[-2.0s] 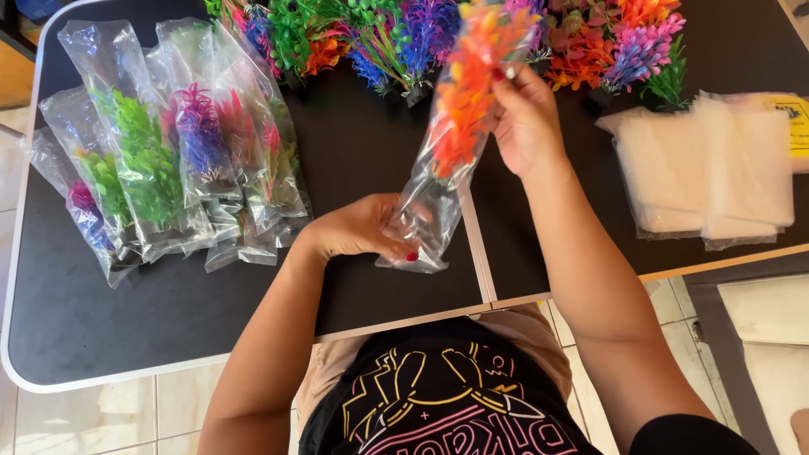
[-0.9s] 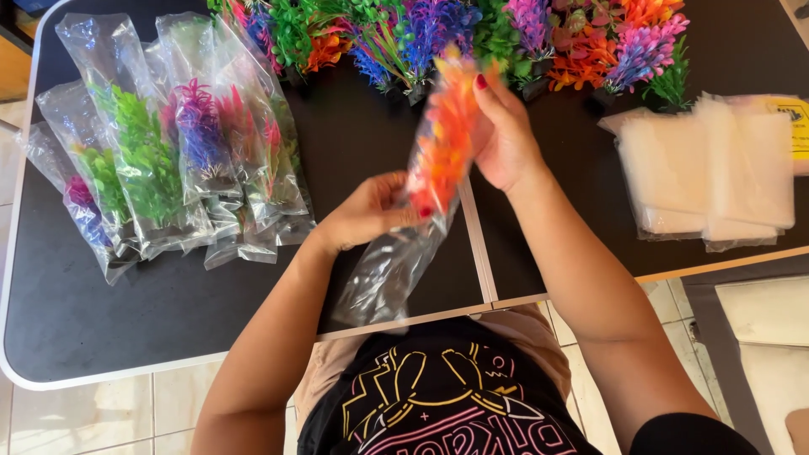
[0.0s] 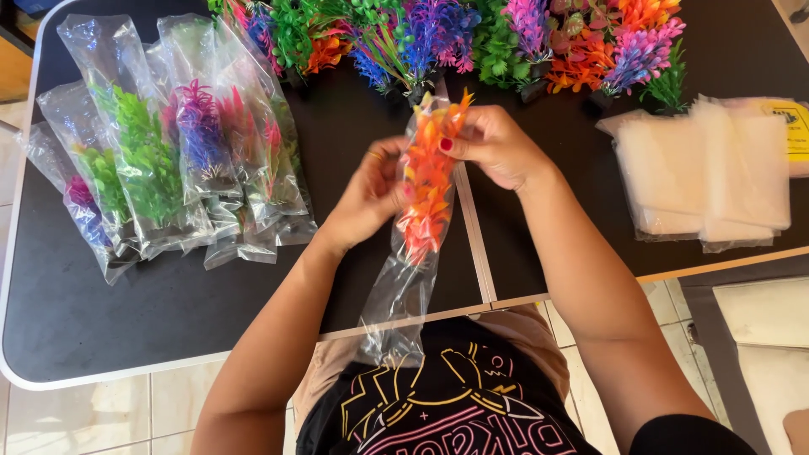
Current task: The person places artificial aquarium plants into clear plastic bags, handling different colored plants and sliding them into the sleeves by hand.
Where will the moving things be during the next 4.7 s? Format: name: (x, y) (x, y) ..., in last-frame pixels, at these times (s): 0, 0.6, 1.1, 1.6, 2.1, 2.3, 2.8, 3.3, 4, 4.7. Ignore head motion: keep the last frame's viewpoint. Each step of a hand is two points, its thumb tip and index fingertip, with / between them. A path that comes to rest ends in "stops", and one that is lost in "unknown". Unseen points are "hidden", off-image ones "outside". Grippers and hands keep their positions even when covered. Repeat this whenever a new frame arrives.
orange artificial plant: (427, 183) (411, 196) (396, 209) (404, 213) (402, 206) (412, 222) (420, 224) (453, 126) (468, 141) (449, 139)
clear plastic sleeve: (412, 240) (403, 251) (396, 235) (407, 222) (404, 214) (412, 224) (414, 219) (461, 107) (493, 112) (476, 123)
left hand: (417, 187)/(415, 144) (409, 137)/(402, 133) (377, 113)/(371, 126) (353, 104)/(351, 116) (361, 121)/(344, 134) (365, 115)/(356, 136) (340, 103)/(329, 115) (417, 192)/(423, 155) (430, 225)/(429, 197) (389, 200)/(388, 189)
right hand: (430, 142)/(435, 138) (426, 123)/(434, 132) (417, 124)/(406, 125) (394, 204)/(376, 179) (402, 191)/(384, 176) (402, 179)/(378, 172) (402, 228)/(386, 206) (458, 116)/(456, 91) (511, 72)/(497, 59) (570, 41)/(572, 37)

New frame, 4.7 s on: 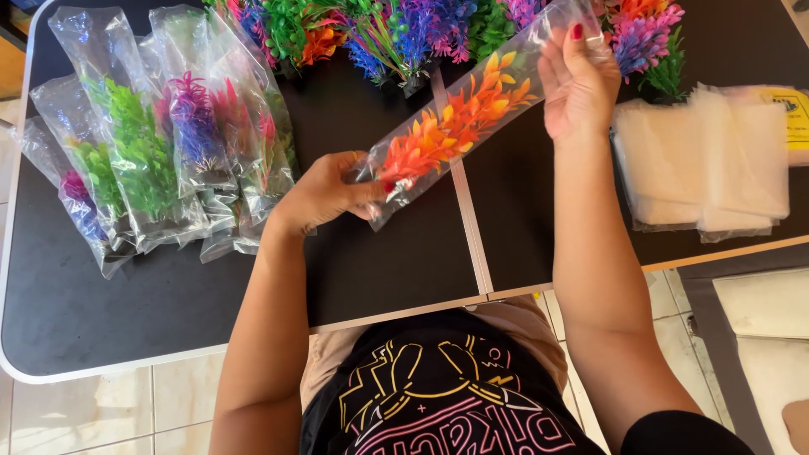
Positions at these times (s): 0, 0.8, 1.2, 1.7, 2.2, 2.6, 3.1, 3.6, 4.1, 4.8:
orange artificial plant: (447, 130) (437, 164) (441, 154) (428, 127) (442, 144) (434, 162) (435, 134) (448, 143) (443, 118) (423, 98)
clear plastic sleeve: (474, 114) (463, 149) (465, 141) (455, 111) (465, 127) (461, 146) (460, 119) (467, 124) (467, 99) (432, 81)
left hand: (387, 192)/(386, 181) (383, 209)/(377, 193) (381, 208)/(383, 182) (379, 192)/(374, 170) (385, 208)/(383, 185) (381, 210)/(383, 189) (380, 197)/(378, 172) (393, 210)/(392, 185) (390, 194)/(390, 170) (406, 177)/(395, 168)
right hand: (570, 29)/(571, 25) (575, 43)/(566, 55) (579, 40)/(598, 12) (627, 29)/(583, 61) (556, 50)/(555, 41) (579, 40)/(566, 44) (594, 42)/(614, 24) (546, 48)/(538, 36) (613, 22)/(579, 10) (415, 117)/(426, 96)

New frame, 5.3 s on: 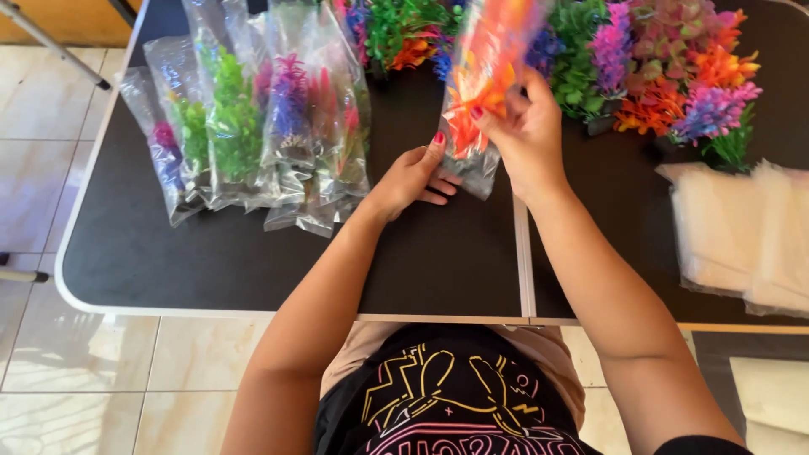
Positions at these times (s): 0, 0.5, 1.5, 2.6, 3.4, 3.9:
orange artificial plant: (487, 70) (328, 41) (271, 88) (281, 85) stops
clear plastic sleeve: (489, 66) (332, 43) (275, 86) (280, 81) stops
clear plastic sleeve: hidden hidden hidden hidden outside (732, 202)
left hand: (442, 138)/(455, 159) (444, 170)/(452, 170) (468, 191)/(467, 188) (494, 211)/(493, 195) (491, 209)/(489, 195) (502, 205)/(505, 193)
right hand: (472, 113)/(497, 67) (330, 41)/outside (246, 125)/(265, 76) (737, 248)/(766, 232) (806, 260)/outside outside/(799, 195)

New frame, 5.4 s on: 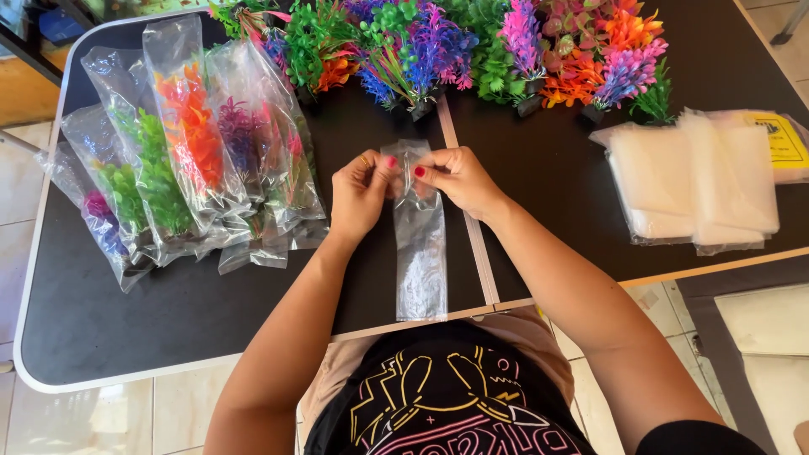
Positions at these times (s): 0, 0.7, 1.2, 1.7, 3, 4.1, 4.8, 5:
clear plastic sleeve: (418, 231) (427, 216) (423, 221) (420, 200) (382, 138) (416, 198) (409, 222) (409, 233)
left hand: (398, 159)/(398, 176) (404, 165)/(400, 165) (389, 154)/(380, 155) (405, 170)/(391, 151) (405, 178)/(395, 180) (415, 175)/(404, 172) (403, 166)/(401, 165) (405, 171)/(395, 169)
right hand: (407, 176)/(412, 181) (400, 198)/(400, 180) (403, 206)/(410, 202) (407, 185)/(417, 187) (398, 197)/(399, 169) (408, 171)/(407, 170) (411, 164)/(408, 174) (407, 173)/(414, 176)

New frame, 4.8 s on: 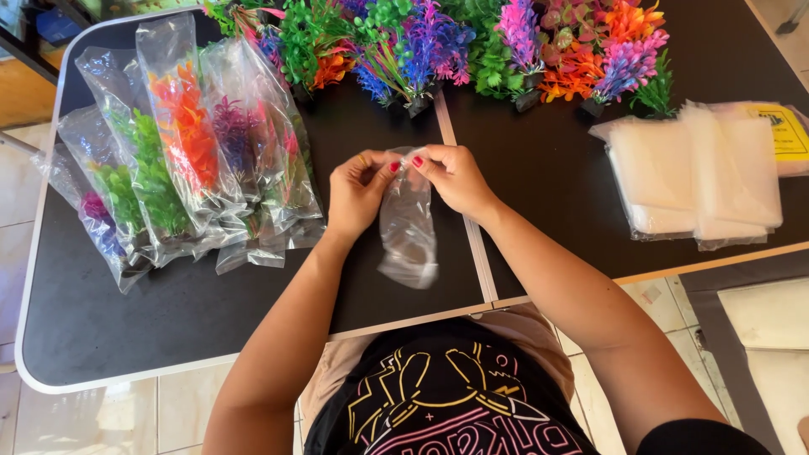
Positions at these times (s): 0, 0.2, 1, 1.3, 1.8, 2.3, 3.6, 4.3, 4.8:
clear plastic sleeve: (408, 217) (408, 229) (430, 235) (430, 226) (425, 212) (420, 212) stops
blue and pink artificial plant: (421, 52) (421, 52) (421, 52) (421, 52) (425, 46) (435, 42) (517, 14) (545, 10) (511, 23)
dark green artificial plant: (386, 19) (386, 19) (386, 19) (386, 19) (386, 19) (408, 17) (474, 47) (507, 84) (539, 124)
left hand: (401, 161)/(400, 160) (403, 166)/(394, 164) (401, 165)/(388, 157) (416, 172)/(408, 160) (404, 164)/(391, 168) (399, 165)/(390, 171) stops
right hand: (410, 159)/(407, 169) (406, 168)/(413, 171) (410, 156)/(408, 159) (417, 147)/(412, 151) (417, 96)/(436, 79) (432, 80)/(446, 62) (537, 45)/(533, 12) (574, 30)/(601, 0) (497, 51)/(496, 44)

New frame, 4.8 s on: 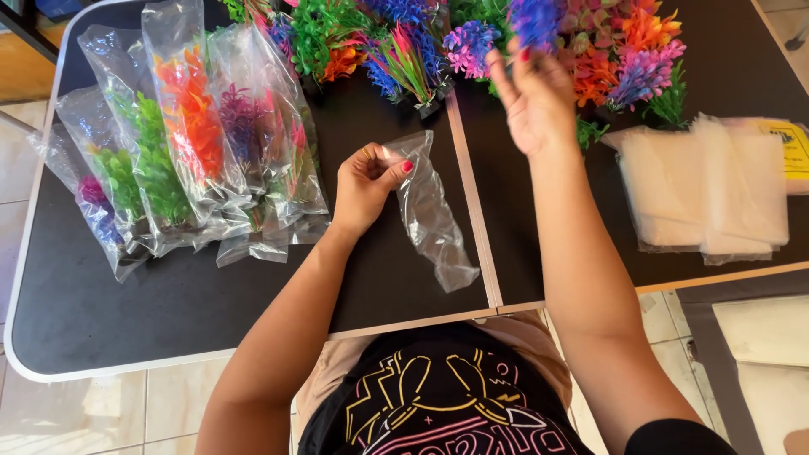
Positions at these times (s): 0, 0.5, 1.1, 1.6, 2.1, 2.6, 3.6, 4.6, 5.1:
clear plastic sleeve: (429, 212) (438, 211) (430, 226) (430, 223) (420, 231) (422, 231) (404, 234) (423, 237) (457, 222)
blue and pink artificial plant: (536, 25) (471, 72) (441, 92) (462, 70) (481, 78) (467, 101) (425, 102) (364, 109) (382, 113)
left hand: (409, 164)/(398, 166) (418, 164)/(410, 149) (411, 158)/(401, 165) (415, 161)/(409, 157) (422, 171)/(400, 170) (419, 168)/(397, 166) (421, 164)/(408, 146) (394, 147)/(393, 152) (411, 160)/(405, 166)
right hand: (518, 54)/(518, 46) (457, 120)/(449, 125) (430, 146)/(429, 151) (448, 118)/(439, 118) (440, 129)/(444, 128) (417, 142)/(431, 132) (407, 158)/(427, 159) (415, 164)/(420, 158) (417, 147)/(420, 145)

